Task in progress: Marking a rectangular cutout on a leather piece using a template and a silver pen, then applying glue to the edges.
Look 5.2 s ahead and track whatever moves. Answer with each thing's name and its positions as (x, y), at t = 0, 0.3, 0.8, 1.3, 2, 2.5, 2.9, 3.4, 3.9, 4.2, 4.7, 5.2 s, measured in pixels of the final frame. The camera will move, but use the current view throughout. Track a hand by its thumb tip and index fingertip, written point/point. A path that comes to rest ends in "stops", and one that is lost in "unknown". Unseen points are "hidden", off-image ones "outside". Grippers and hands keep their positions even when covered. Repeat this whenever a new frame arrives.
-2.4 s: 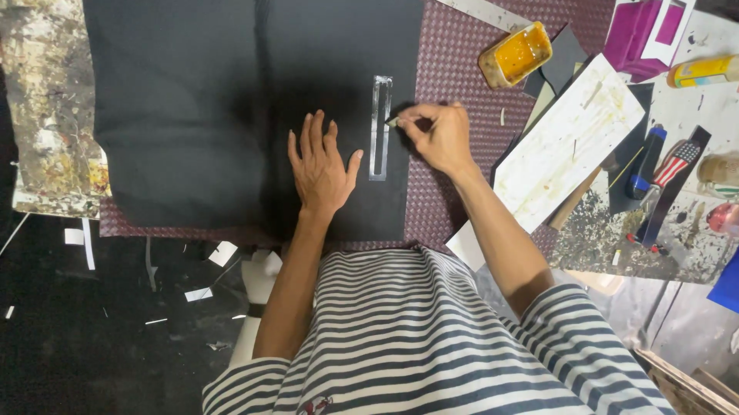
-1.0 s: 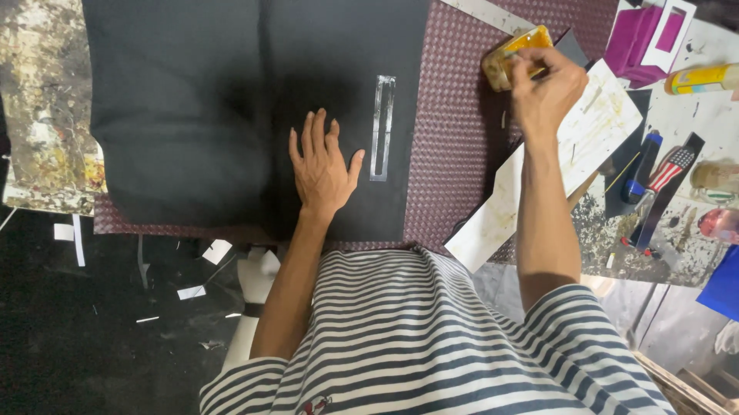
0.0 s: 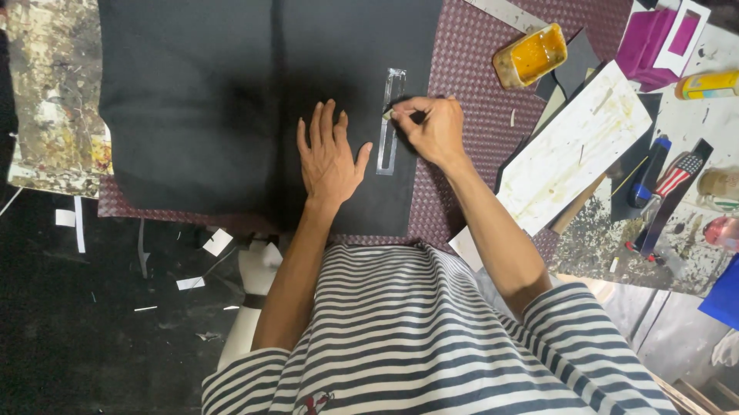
small glue applicator stick: (391, 113) (390, 125) (392, 118) (382, 161) (381, 166) (540, 51) (529, 92) (397, 139) (392, 164) (395, 135) (384, 171) (389, 158)
right hand: (395, 113)/(393, 110) (394, 125)/(390, 123) (399, 122)/(397, 123) (387, 164)/(383, 164) (385, 170)/(384, 171) (546, 51)/(547, 46) (543, 96)/(534, 89) (402, 140)/(400, 137) (397, 165)/(397, 166) (400, 140)/(401, 141) (386, 173)/(385, 175) (390, 158)/(391, 156)

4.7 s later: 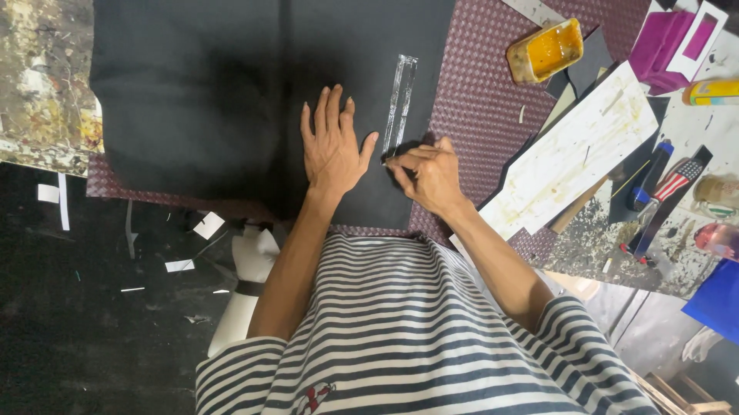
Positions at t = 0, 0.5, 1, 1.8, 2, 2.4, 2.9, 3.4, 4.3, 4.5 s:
small glue applicator stick: (389, 163) (395, 149) (387, 154) (396, 147) (392, 163) (388, 152) (568, 38) (572, 66) (388, 158) (387, 156)
right hand: (391, 165)/(390, 167) (397, 149)/(397, 148) (390, 153)/(389, 153) (400, 149)/(399, 150) (395, 163)/(394, 164) (391, 152)/(393, 154) (582, 40)/(577, 31) (585, 71)/(582, 62) (391, 159)/(390, 160) (388, 159)/(387, 158)

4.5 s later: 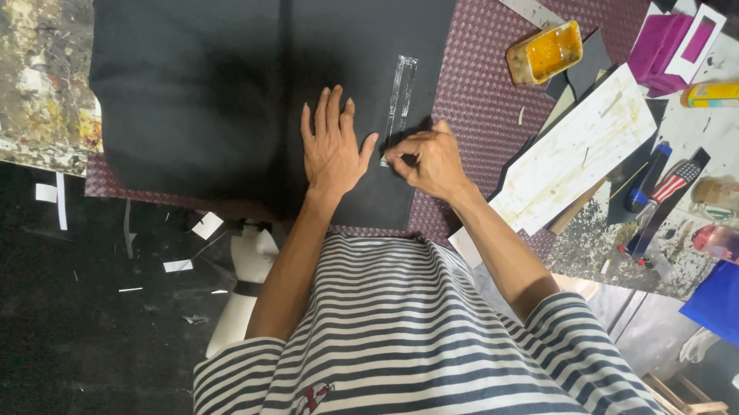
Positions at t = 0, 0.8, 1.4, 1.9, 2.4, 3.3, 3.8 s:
small glue applicator stick: (387, 157) (398, 159) (392, 147) (389, 143) (398, 146) (557, 81) (411, 66)
right hand: (388, 159)/(387, 159) (399, 161)/(400, 161) (397, 147)/(399, 151) (391, 146)/(392, 145) (398, 148)/(402, 152) (569, 79)/(565, 83) (418, 63)/(415, 60)

